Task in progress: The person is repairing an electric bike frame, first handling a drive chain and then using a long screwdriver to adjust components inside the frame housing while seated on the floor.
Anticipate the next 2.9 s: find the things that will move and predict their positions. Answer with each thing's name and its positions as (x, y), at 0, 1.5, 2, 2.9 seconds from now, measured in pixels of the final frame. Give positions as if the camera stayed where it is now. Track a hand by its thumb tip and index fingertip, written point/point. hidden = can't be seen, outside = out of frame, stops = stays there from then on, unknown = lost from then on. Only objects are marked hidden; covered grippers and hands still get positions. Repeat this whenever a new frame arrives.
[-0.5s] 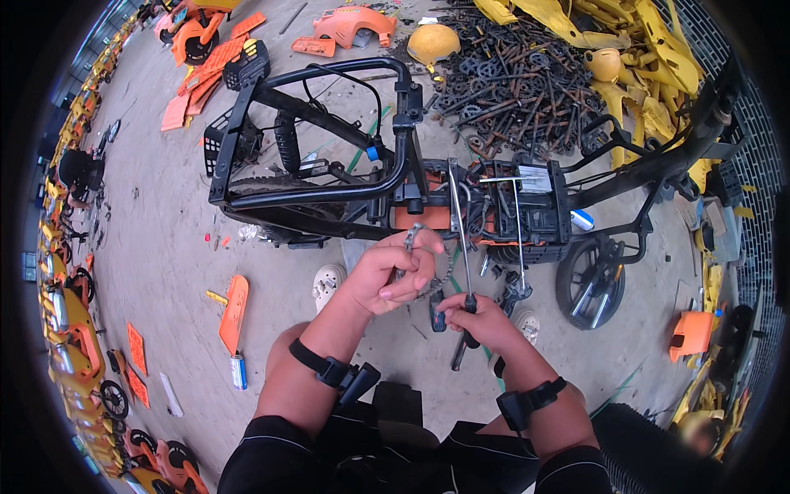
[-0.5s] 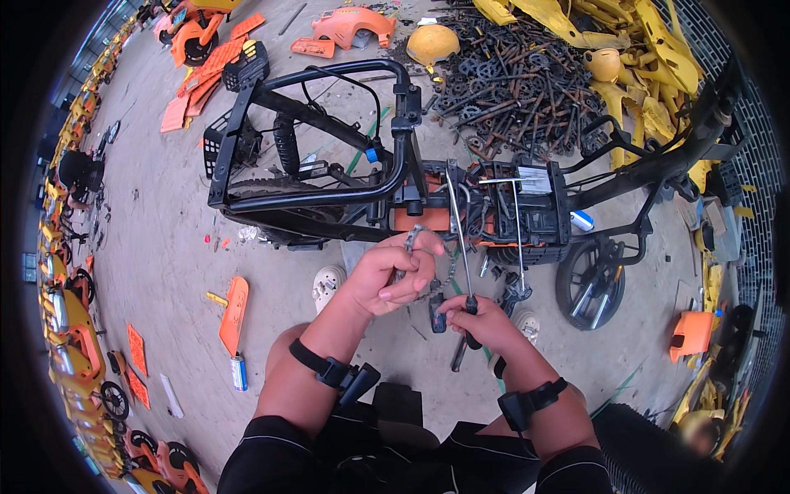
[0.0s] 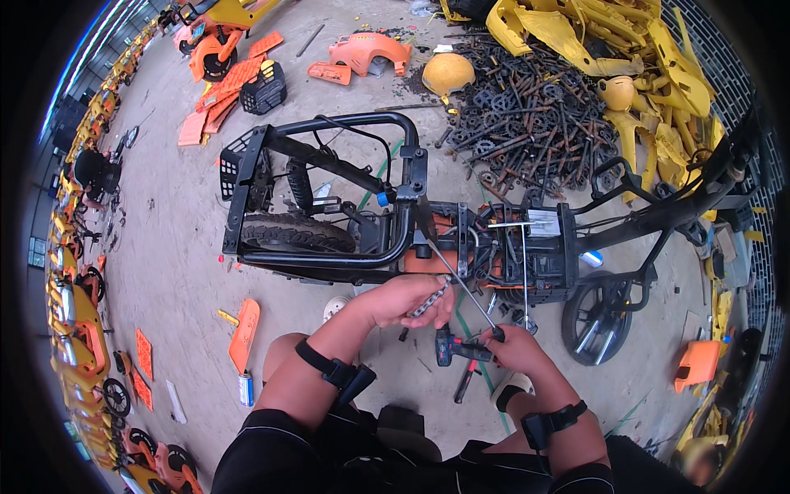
long black-handled screwdriver: (468, 291) (463, 325) (446, 335) (456, 339)
left hand: (440, 279)/(449, 309) (438, 377)/(433, 374) (420, 369)/(416, 363) (427, 388)/(431, 372)
right hand: (488, 340)/(484, 341) (447, 362)/(448, 357) (426, 349)/(425, 348) (447, 363)/(453, 352)

